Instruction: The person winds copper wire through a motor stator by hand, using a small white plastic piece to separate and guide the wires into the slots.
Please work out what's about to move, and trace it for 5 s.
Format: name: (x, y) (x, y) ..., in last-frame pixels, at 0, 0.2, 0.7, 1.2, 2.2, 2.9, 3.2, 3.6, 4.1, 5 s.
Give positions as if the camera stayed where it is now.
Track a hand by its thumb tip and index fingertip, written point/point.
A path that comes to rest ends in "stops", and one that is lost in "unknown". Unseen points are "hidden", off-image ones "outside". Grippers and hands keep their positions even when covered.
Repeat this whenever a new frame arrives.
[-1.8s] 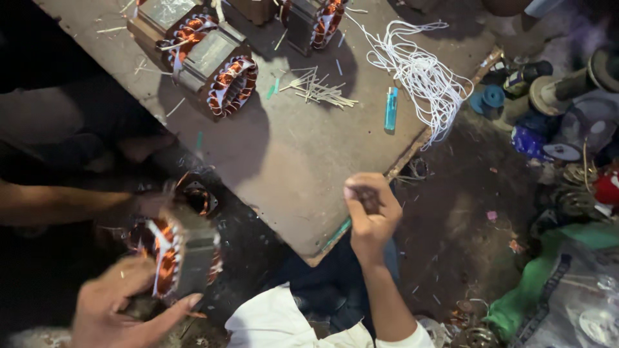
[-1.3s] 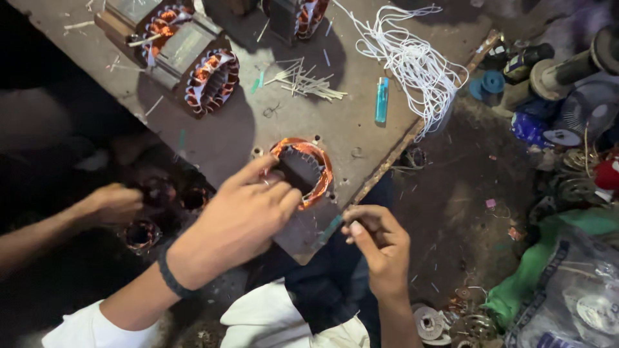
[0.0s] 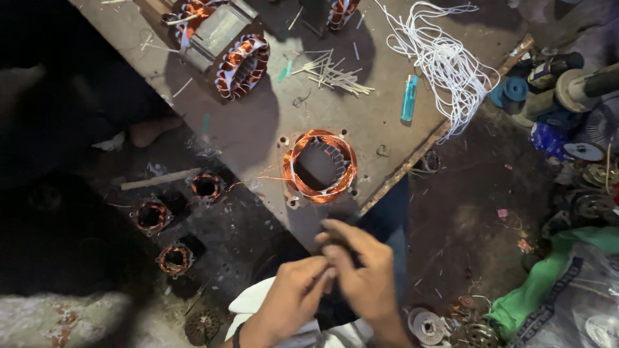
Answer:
left hand: (329, 275)/(333, 273) (327, 276)/(325, 263) (333, 265)/(344, 244) (332, 331)/(338, 322) (316, 260)/(282, 212) (264, 210)/(240, 169) (298, 244)/(303, 227) (343, 256)/(354, 259) (308, 228)/(309, 213) (347, 341)/(351, 333)
right hand: (330, 246)/(331, 227) (342, 233)/(343, 223) (339, 306)/(338, 295) (334, 263)/(331, 242) (338, 220)/(358, 183) (344, 251)/(346, 222) (369, 245)/(369, 240) (389, 255)/(373, 242) (372, 235)/(372, 227) (330, 251)/(324, 238)

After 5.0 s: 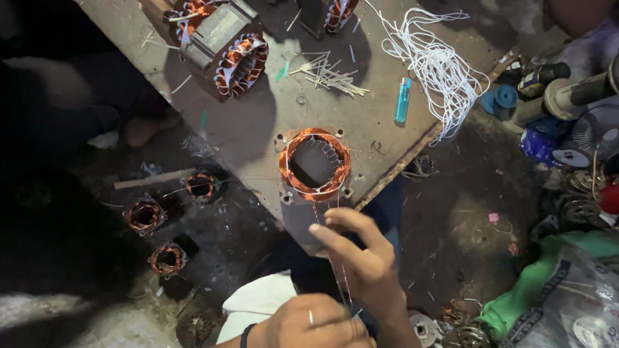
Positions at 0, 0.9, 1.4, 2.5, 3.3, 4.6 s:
square steel stator with copper windings: (314, 165) (305, 168) (300, 168) (306, 162) (306, 162) (311, 166)
left hand: (347, 336)/(351, 327) (289, 229)/(251, 182) (309, 213)/(248, 159) (324, 247)/(332, 248) (338, 250)/(343, 229) (298, 227)/(253, 175)
right hand: (331, 247)/(325, 233) (309, 258)/(322, 222) (355, 210)/(341, 196) (367, 245)/(356, 240) (337, 298)/(337, 288) (318, 242)/(340, 205)

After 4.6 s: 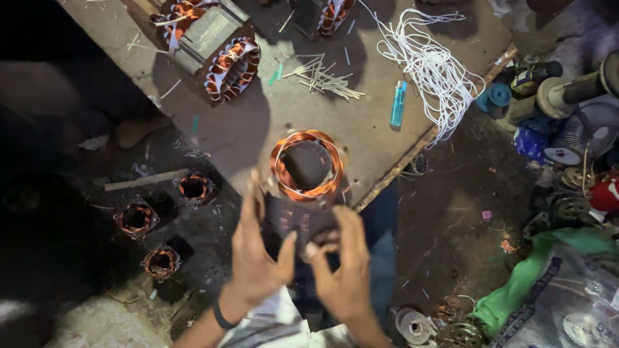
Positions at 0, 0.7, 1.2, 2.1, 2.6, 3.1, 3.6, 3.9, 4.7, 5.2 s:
left hand: (292, 231)/(247, 178) (297, 237)/(300, 222) (340, 271)/(341, 276) (372, 341)/(381, 325) (295, 236)/(299, 227) (267, 196)/(273, 186) (241, 301)/(233, 309) (299, 269)/(278, 233) (249, 191)/(198, 118) (304, 226)/(244, 172)
right hand: (313, 245)/(335, 207) (364, 226)/(367, 217) (352, 240)/(344, 223) (329, 245)/(335, 224) (544, 250)/(526, 245) (412, 215)/(410, 211) (334, 241)/(353, 225) (346, 216)/(364, 189) (347, 209)/(362, 191) (389, 231)/(399, 224)

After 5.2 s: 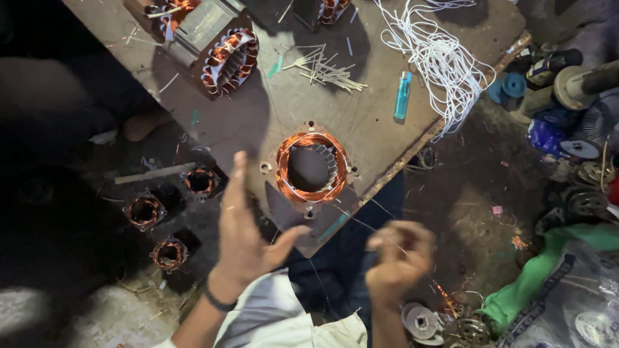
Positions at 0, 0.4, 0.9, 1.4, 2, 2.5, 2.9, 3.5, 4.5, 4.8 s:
left hand: (302, 223)/(239, 170) (323, 228)/(265, 132) (163, 221)/(163, 182) (332, 241)/(330, 230) (305, 220)/(312, 205) (326, 264)/(339, 246) (351, 273)/(362, 266) (325, 241)/(344, 219) (318, 231)/(333, 215) (325, 230)/(332, 216)
right hand: (390, 227)/(400, 221) (351, 207)/(358, 194) (376, 242)/(378, 238) (378, 269)/(374, 265) (375, 295)/(365, 277) (368, 302)/(367, 290) (343, 256)/(359, 229) (351, 222)/(352, 212) (347, 227)/(352, 220) (350, 223)/(354, 220)

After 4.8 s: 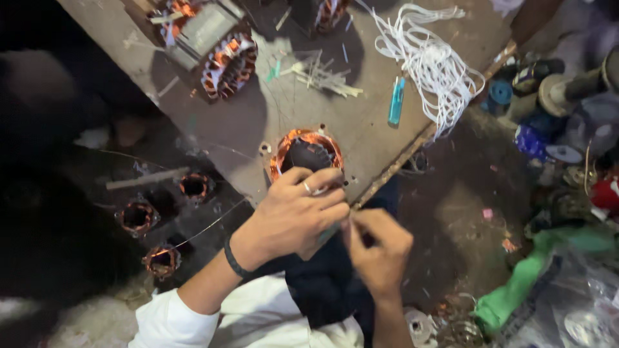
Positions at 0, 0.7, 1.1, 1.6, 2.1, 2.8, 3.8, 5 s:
small white plastic sleeve: hidden hidden hidden hidden hidden (356, 92) (406, 266) (394, 270)
left hand: (329, 227)/(336, 213) (327, 230)/(338, 217) (342, 229)/(347, 226) (378, 338)/(393, 329) (333, 239)/(345, 226) (340, 250)/(341, 245) (350, 261)/(353, 255) (353, 263)/(357, 256)
right hand: (353, 221)/(357, 218) (369, 221)/(372, 196) (515, 139)/(499, 126) (342, 87)/(347, 79) (339, 90)/(346, 84) (342, 91)/(344, 78) (399, 261)/(407, 258) (390, 266)/(398, 264)

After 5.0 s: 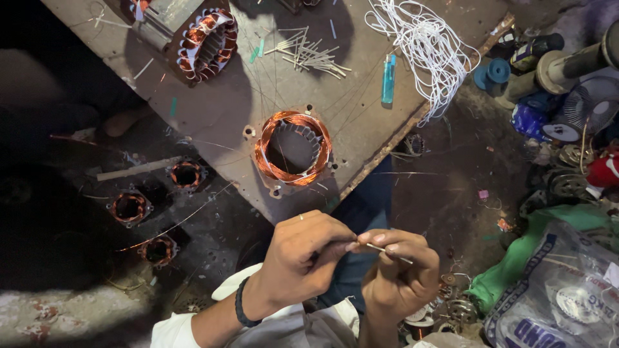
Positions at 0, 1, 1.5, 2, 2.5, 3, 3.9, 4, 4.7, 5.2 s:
small white plastic sleeve: (389, 253) (374, 250) (370, 248) (367, 248) (325, 195) (327, 189) (327, 190) (327, 186) (269, 192) (269, 192)
left hand: (346, 247)/(351, 240) (350, 255)/(344, 226) (343, 253)/(342, 228) (356, 266)/(363, 232) (344, 301)/(356, 280) (318, 231)/(341, 206) (335, 212)/(338, 201) (334, 212)/(331, 198) (274, 204)/(218, 148) (324, 238)/(324, 228)
right hand: (384, 249)/(393, 246) (374, 245)/(380, 245) (370, 248)/(374, 244) (357, 236)/(367, 234) (326, 198)/(332, 193) (347, 229)/(349, 228) (356, 191)/(352, 181) (351, 184)/(355, 165) (356, 138)/(360, 131) (330, 61)/(326, 49)

